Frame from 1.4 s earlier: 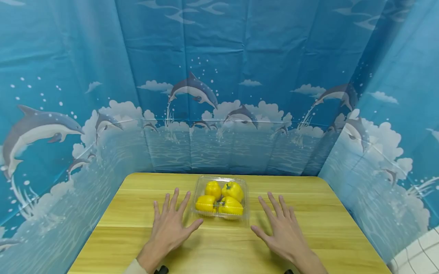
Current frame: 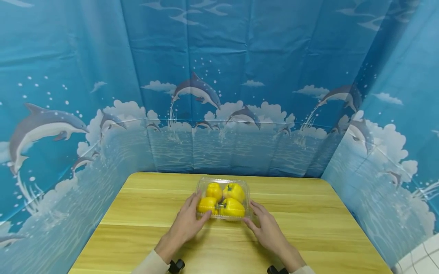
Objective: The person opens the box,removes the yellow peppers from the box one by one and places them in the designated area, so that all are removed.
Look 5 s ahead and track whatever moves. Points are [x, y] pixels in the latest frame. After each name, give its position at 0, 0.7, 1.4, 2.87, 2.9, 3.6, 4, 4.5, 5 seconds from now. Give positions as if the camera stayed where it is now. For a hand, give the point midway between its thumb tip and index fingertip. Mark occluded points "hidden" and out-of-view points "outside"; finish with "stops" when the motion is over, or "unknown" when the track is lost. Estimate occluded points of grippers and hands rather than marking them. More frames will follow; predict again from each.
clear plastic clamshell box: [222, 199] [222, 210] stops
left hand: [212, 201] [213, 214] [241, 221] [251, 221] [251, 221] [251, 223] [252, 220] [252, 220] [245, 220]
right hand: [252, 210] [254, 221] [256, 223] [256, 224] [256, 224] [258, 224] stops

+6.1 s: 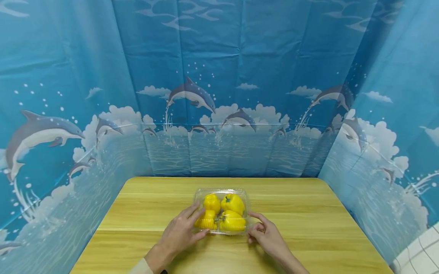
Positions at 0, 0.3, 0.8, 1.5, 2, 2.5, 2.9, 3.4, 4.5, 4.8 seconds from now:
left hand: [214, 220] [212, 222] [208, 224] [204, 222] [205, 221] [207, 230] [209, 228] [207, 224] [205, 224] [203, 222]

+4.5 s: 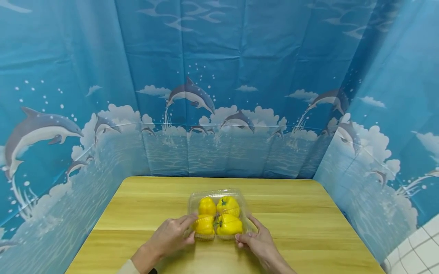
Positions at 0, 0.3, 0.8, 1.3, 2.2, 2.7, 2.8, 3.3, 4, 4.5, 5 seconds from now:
left hand: [204, 224] [202, 221] [201, 224] [198, 229] [198, 226] [202, 229] [202, 229] [202, 230] [201, 235] [199, 237] [198, 239]
right hand: [249, 225] [248, 225] [249, 226] [249, 224] [220, 221] [207, 233] [206, 233] [205, 233] [209, 204] [237, 186] [254, 175]

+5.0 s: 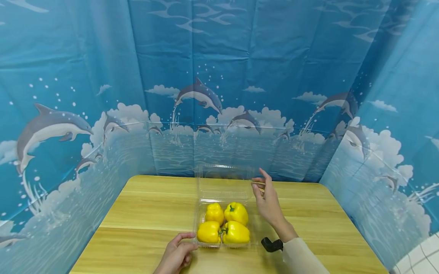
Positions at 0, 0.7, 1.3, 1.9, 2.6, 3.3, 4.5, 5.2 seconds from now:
yellow bell pepper: [236, 213] [236, 213] [236, 213] [236, 213] [236, 213] [236, 213] [243, 213] [246, 213]
left hand: [203, 239] [202, 237] [201, 231] [216, 220] stops
right hand: [261, 176] [256, 199] [255, 201] [256, 201] [256, 201] [246, 201] [238, 211] [240, 210]

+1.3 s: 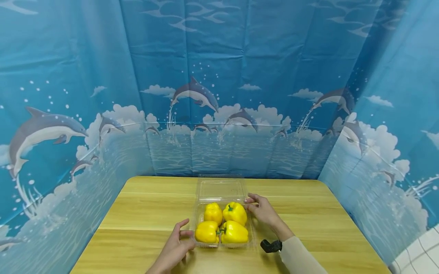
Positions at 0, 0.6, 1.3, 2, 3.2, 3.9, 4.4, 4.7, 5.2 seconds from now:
yellow bell pepper: [235, 213] [235, 213] [235, 213] [235, 213] [237, 212] [239, 212] [241, 209] [239, 208] [242, 206]
left hand: [199, 230] [214, 219] stops
right hand: [253, 199] [254, 200] [254, 199] [243, 200] [236, 210] [238, 209] [240, 205] [240, 204] [241, 201]

